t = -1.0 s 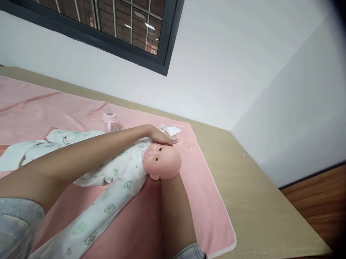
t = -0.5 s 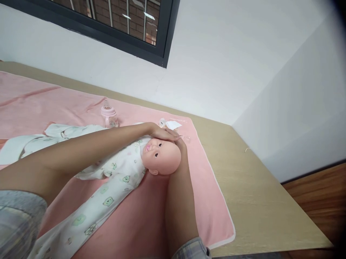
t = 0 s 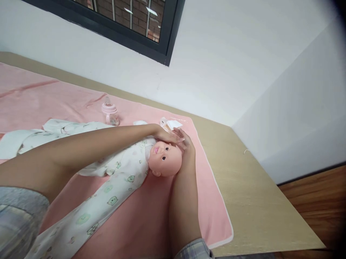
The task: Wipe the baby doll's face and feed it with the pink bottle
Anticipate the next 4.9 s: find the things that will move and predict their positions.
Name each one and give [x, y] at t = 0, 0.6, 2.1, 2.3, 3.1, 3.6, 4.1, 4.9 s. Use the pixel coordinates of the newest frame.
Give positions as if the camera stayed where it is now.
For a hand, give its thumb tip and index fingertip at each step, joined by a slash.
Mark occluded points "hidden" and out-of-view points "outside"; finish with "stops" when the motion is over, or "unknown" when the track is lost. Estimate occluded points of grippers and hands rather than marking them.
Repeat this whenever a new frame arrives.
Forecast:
white wipe: [174, 124] [169, 124] [139, 142] [138, 146] [145, 145] [152, 151] [156, 151] [157, 146]
right hand: [178, 128]/[175, 129] [180, 127]/[171, 127] [169, 131]/[162, 131] stops

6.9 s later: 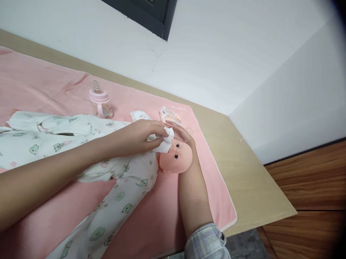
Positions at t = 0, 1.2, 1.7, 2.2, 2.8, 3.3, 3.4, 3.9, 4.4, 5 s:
white wipe: [165, 140] [162, 140] [165, 138] [166, 140] [168, 142] [159, 125] [154, 127] [148, 117] [181, 116] [176, 115]
left hand: [162, 138]/[164, 145] [160, 144]/[159, 147] [162, 139]/[162, 145] [162, 137]/[165, 145] [162, 139]/[165, 148] [154, 124]/[158, 128] [145, 118]/[151, 123] [137, 105]/[144, 106] [100, 71]/[107, 73] [95, 84]/[82, 62]
right hand: [171, 123]/[166, 121] [171, 123]/[166, 122] [171, 123]/[166, 121] [170, 124]/[166, 121] [171, 124]/[166, 121] [176, 121]/[171, 119] [180, 119]/[175, 119] [154, 120]/[146, 120] [184, 118]/[182, 111] [186, 119]/[189, 111]

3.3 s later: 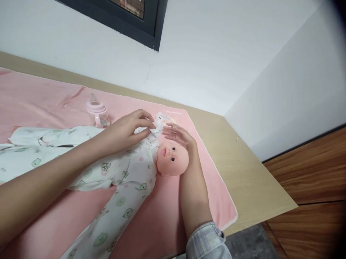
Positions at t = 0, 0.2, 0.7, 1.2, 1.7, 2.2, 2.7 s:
white wipe: [156, 131] [151, 133] [144, 123] [177, 120] [172, 120] stops
pink baby bottle: [97, 112] [97, 112] [97, 112] [97, 112] [97, 112] [99, 108] [100, 104]
left hand: [150, 130]/[154, 133] [141, 126]/[147, 129] [132, 114]/[139, 114] [97, 86]/[104, 87] [93, 97]/[80, 78] unknown
right hand: [172, 126]/[167, 124] [174, 124]/[170, 123] [149, 126]/[142, 127] [179, 122]/[177, 116] [181, 123]/[184, 115] unknown

